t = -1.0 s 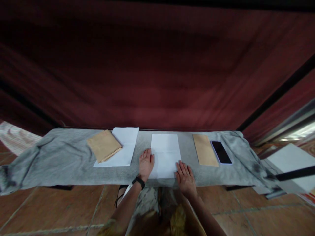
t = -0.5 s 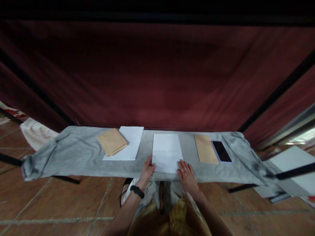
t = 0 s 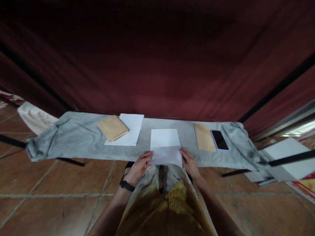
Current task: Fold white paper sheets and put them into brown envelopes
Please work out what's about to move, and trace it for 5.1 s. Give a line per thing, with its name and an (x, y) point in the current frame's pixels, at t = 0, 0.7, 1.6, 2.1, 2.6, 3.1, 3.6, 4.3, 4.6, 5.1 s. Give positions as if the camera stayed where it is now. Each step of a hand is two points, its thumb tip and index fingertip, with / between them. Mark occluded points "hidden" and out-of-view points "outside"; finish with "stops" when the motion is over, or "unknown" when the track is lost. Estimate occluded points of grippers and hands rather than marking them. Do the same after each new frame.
white paper sheet: (165, 147) (165, 139) stops
left hand: (152, 160)/(152, 153) (152, 145)/(151, 139) (165, 144)/(166, 137) (163, 142)/(162, 136) (162, 143)/(161, 136) (171, 140)/(169, 135) (162, 137)/(156, 132) (162, 138)/(158, 132) (167, 142)/(166, 137) (168, 138)/(167, 132)
right hand: (184, 159)/(179, 151) (180, 145)/(179, 146) (169, 144)/(168, 138) (169, 144)/(168, 138) (167, 139)/(167, 134) (173, 141)/(173, 134) (171, 141)/(173, 134) (165, 153)/(164, 146) stops

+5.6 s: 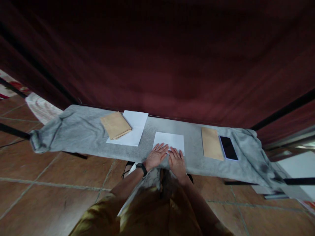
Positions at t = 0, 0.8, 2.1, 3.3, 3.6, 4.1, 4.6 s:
left hand: (166, 155)/(169, 148) (167, 161)/(171, 154) (159, 146)/(157, 143) (162, 147)/(160, 143) (160, 149)/(158, 142) (180, 145)/(178, 140) (165, 140)/(164, 133)
right hand: (171, 158)/(167, 152) (173, 145)/(173, 137) (175, 158)/(175, 150) (179, 145)/(180, 139) (171, 155)/(171, 147) stops

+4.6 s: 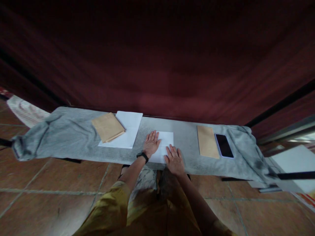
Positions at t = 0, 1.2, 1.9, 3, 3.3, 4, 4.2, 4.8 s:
left hand: (160, 140)/(159, 133) (164, 161)/(164, 150) (163, 156)/(163, 147) (176, 146)/(176, 140) (176, 142)/(176, 136) (165, 163)/(166, 152) (163, 167)/(165, 155) (157, 170)/(163, 161)
right hand: (166, 157)/(166, 148) (166, 149)/(167, 141) (167, 157)/(167, 149) (167, 156)/(168, 149) (167, 157)/(168, 150) (168, 159)/(170, 149) stops

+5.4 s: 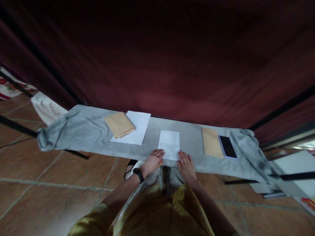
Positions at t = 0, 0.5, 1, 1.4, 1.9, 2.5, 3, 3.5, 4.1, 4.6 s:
white paper sheet: (169, 144) (170, 143) (172, 138) (172, 147) stops
left hand: (162, 160)/(165, 154) (164, 158)/(167, 152) (165, 139)/(167, 139) (161, 144)/(161, 143) (161, 143)/(161, 135) (170, 150)/(171, 142) (173, 148)/(172, 140) (170, 151)/(171, 144) (168, 150)/(171, 144) (170, 143)/(172, 138)
right hand: (179, 162)/(178, 153) (179, 155)/(177, 151) (187, 146)/(184, 144) (184, 149)/(182, 149) (183, 154)/(184, 153) (172, 144)/(171, 140) (173, 147)/(173, 139) (173, 146)/(172, 139) (171, 153)/(170, 146) (169, 160)/(166, 151)

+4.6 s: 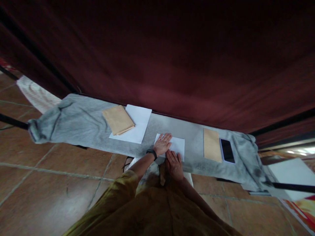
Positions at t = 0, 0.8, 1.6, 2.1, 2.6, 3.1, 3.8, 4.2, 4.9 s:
white paper sheet: (170, 147) (170, 147) (170, 146) (170, 146) (169, 147) (174, 139) (170, 146) stops
left hand: (170, 144)/(172, 138) (165, 158)/(168, 150) (168, 144)/(171, 138) (166, 142)/(168, 136) (162, 135)/(163, 136) (164, 148)/(167, 148) (159, 156)/(162, 155) (165, 153)/(168, 147) (163, 145)/(160, 137)
right hand: (168, 161)/(166, 152) (168, 164)/(166, 156) (168, 155)/(168, 148) (171, 156)/(168, 150) (180, 147)/(178, 142) (193, 147)/(187, 146) (184, 157)/(185, 151) (176, 150)/(175, 144) (175, 149)/(178, 142)

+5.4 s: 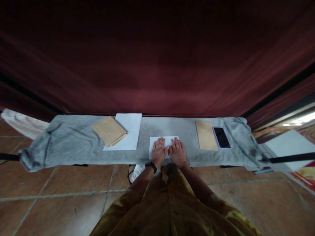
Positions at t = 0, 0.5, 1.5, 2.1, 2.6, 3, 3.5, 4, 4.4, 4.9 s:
left hand: (167, 148)/(165, 140) (161, 148)/(160, 141) (162, 152)/(160, 144) (158, 141)/(160, 137) (154, 143)/(153, 145) (157, 150)/(155, 150) (165, 149)/(165, 142) (161, 143)/(161, 136) (161, 162)/(163, 153) (156, 161)/(162, 156)
right hand: (171, 148)/(172, 140) (164, 146)/(164, 140) (174, 149)/(176, 141) (171, 160)/(170, 152) (178, 155)/(179, 146) (173, 156)/(173, 147) (172, 157)/(171, 150) (172, 158)/(171, 149) (172, 157)/(171, 149) (177, 157)/(172, 151)

